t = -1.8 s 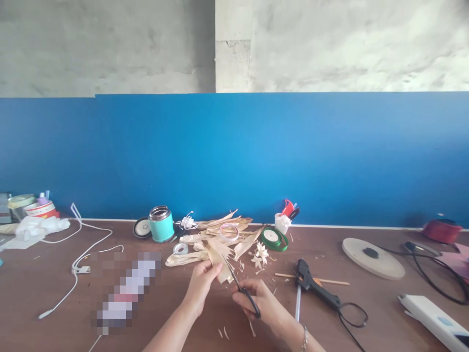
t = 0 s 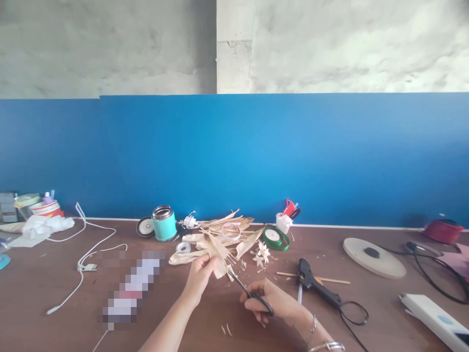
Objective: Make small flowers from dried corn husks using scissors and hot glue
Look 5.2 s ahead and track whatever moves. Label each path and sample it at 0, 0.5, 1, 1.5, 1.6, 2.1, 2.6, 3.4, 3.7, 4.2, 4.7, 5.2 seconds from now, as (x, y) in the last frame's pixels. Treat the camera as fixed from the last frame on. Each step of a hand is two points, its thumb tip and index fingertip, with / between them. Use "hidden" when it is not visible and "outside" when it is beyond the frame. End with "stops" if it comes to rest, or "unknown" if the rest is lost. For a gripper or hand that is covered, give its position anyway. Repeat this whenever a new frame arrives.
black-handled scissors: (245, 289) (244, 291) (246, 293) (246, 292) (246, 290) (246, 290) (247, 290) (248, 291) (247, 290) (248, 292) (253, 273) (252, 275)
fringed dried corn husk piece: (218, 255) (219, 255) (220, 256) (219, 254) (219, 253) (219, 254) (221, 256) (222, 259) (223, 260) (223, 260) stops
left hand: (219, 256)/(222, 263) (221, 257)/(221, 268) (221, 257)/(217, 274) (218, 255)/(216, 275) (219, 256)/(216, 276) (221, 258)/(218, 276) (223, 260)/(220, 276) (228, 263)/(226, 279) (228, 264)/(227, 278) (229, 265)/(228, 278) (229, 265)/(228, 277) (231, 267)/(232, 268)
right hand: (247, 307)/(243, 305) (243, 308)/(240, 305) (244, 305)/(241, 305) (243, 305)/(242, 305) (242, 304)/(242, 304) (243, 302)/(241, 301) (241, 300)/(240, 300) (241, 298)/(239, 300) (240, 298)/(237, 298) (241, 298)/(239, 298) (243, 280)/(246, 273) (242, 282)/(244, 275)

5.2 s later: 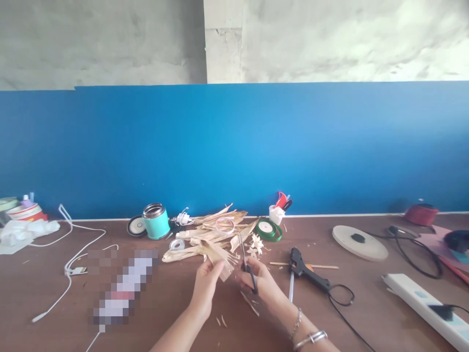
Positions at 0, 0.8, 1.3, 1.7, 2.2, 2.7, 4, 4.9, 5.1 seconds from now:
black-handled scissors: (246, 267) (238, 281) stops
fringed dried corn husk piece: (219, 257) (212, 243) (216, 244) (224, 249) (224, 250) (225, 249) (224, 251) (212, 251) (212, 250)
left hand: (225, 261)/(227, 261) (216, 257)/(215, 253) (219, 260)/(217, 250) (227, 268)/(225, 253) (228, 271)/(228, 260) (229, 270)/(228, 260) (229, 274)/(227, 264) (217, 256)/(215, 259) (219, 257)/(216, 259)
right hand: (237, 275)/(239, 268) (235, 294)/(234, 293) (235, 294)/(233, 292) (233, 291)/(232, 290) stops

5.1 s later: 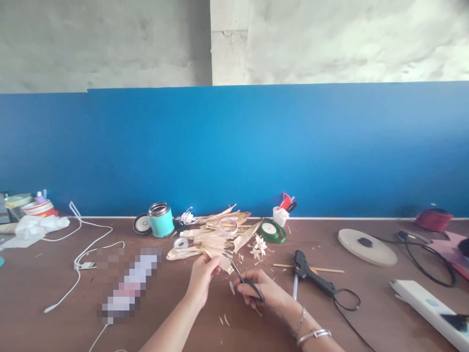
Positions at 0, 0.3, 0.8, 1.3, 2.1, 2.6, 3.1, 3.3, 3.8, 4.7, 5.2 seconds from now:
fringed dried corn husk piece: (215, 249) (217, 251) (217, 251) (218, 251) (219, 253) (219, 254) (219, 257) (219, 258) (223, 257) stops
left hand: (222, 257)/(219, 259) (223, 259)/(221, 259) (222, 258)/(220, 257) (222, 258)/(219, 261) (223, 260)/(219, 261) (223, 260)/(220, 259) (221, 264)/(222, 259) (222, 265)/(222, 261) (225, 264)/(227, 264) stops
right hand: (237, 288)/(235, 289) (236, 286)/(236, 289) (238, 285)/(237, 291) (238, 284)/(238, 291) (240, 290)/(239, 295) (240, 292)/(239, 295) (243, 296)/(241, 299) (243, 297)/(241, 300) (241, 294)/(238, 296) stops

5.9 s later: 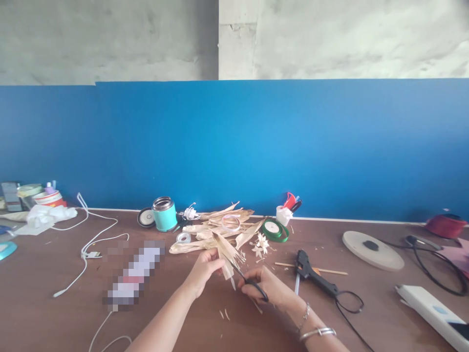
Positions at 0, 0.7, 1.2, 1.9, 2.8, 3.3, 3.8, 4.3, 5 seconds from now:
left hand: (226, 263)/(229, 260) (224, 256)/(225, 255) (223, 256)/(225, 253) (224, 256)/(225, 252) (224, 255)/(225, 250) (224, 255)/(225, 251) (226, 256)/(226, 253) (226, 256)/(226, 255) (228, 258)/(227, 257)

